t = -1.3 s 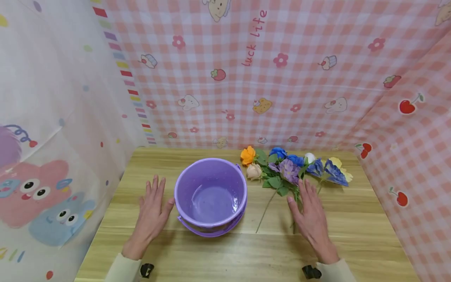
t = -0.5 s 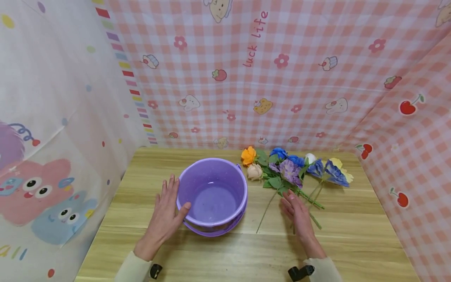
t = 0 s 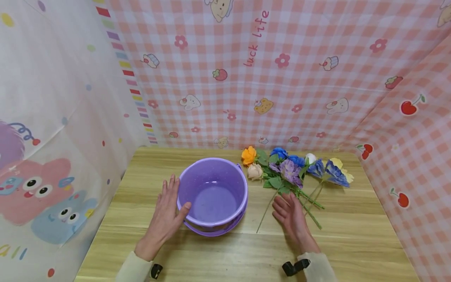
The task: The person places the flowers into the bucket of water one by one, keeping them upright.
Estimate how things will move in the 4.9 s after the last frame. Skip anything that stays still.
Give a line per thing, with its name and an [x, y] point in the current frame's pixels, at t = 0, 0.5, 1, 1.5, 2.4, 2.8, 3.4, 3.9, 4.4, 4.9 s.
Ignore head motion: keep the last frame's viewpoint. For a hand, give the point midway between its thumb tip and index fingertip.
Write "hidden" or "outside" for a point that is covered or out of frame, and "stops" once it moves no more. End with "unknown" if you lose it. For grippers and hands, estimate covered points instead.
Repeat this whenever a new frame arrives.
purple iris flower: [288, 173] [288, 173] [288, 173] [288, 173] [290, 163] [298, 151] [304, 125] [274, 110] [230, 128] [202, 151]
right hand: [283, 191] [282, 191] [276, 194] [273, 195] [272, 194] [275, 185] [271, 165] [245, 154] [223, 166] [215, 181]

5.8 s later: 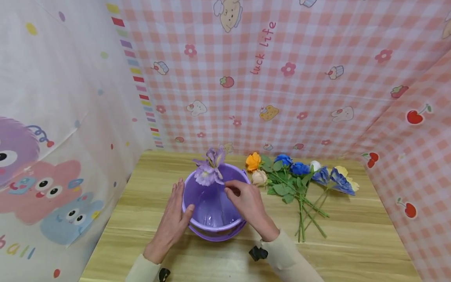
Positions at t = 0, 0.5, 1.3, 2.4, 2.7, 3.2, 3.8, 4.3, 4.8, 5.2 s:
blue rose: [300, 170] [300, 170] [300, 170] [300, 170] [300, 170] [300, 170] [299, 168] [299, 166] [301, 155] [300, 147]
right hand: [224, 185] [244, 184] [296, 187] [303, 196] [301, 195] [299, 197] [294, 198] [292, 195] [292, 187] [288, 183]

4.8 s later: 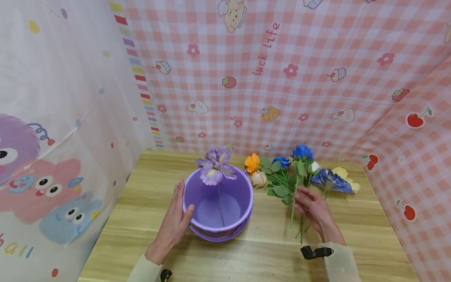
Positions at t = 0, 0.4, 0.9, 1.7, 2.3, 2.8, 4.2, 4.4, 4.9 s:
blue rose: [302, 156] [302, 148] [303, 135] [291, 126] [270, 133] [242, 139] [230, 158] stops
right hand: [292, 188] [288, 184] [283, 179] [264, 177] [245, 181] [234, 188] [228, 190] [234, 190] [260, 188]

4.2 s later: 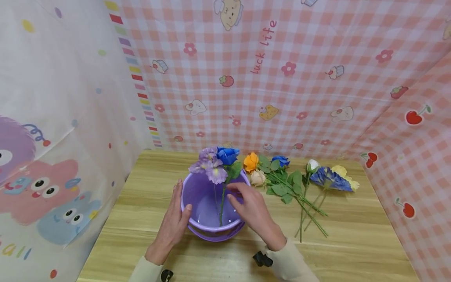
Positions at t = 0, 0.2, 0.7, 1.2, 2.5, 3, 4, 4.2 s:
right hand: [227, 190] [233, 190] [259, 187] [275, 181] [280, 178] [278, 184] stops

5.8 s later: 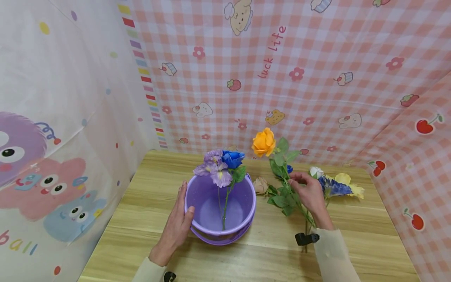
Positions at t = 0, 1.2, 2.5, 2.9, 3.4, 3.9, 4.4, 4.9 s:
orange rose: [264, 144] [272, 125] [270, 105] [254, 104] [246, 102] [228, 130] [219, 142] [217, 143]
right hand: [285, 176] [283, 170] [265, 167] [255, 166] [247, 165] [237, 179] [232, 185] [231, 184]

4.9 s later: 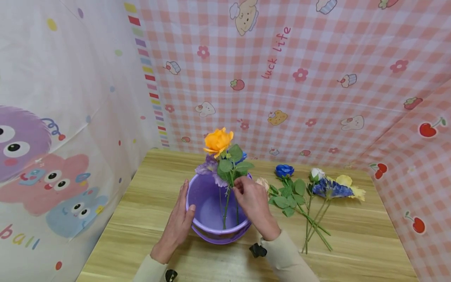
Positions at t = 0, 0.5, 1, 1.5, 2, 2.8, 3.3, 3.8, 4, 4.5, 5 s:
right hand: [233, 184] [233, 184] [245, 188] [267, 191] [294, 192] [314, 203] [316, 207] [316, 207] [317, 207] [313, 206] [312, 203]

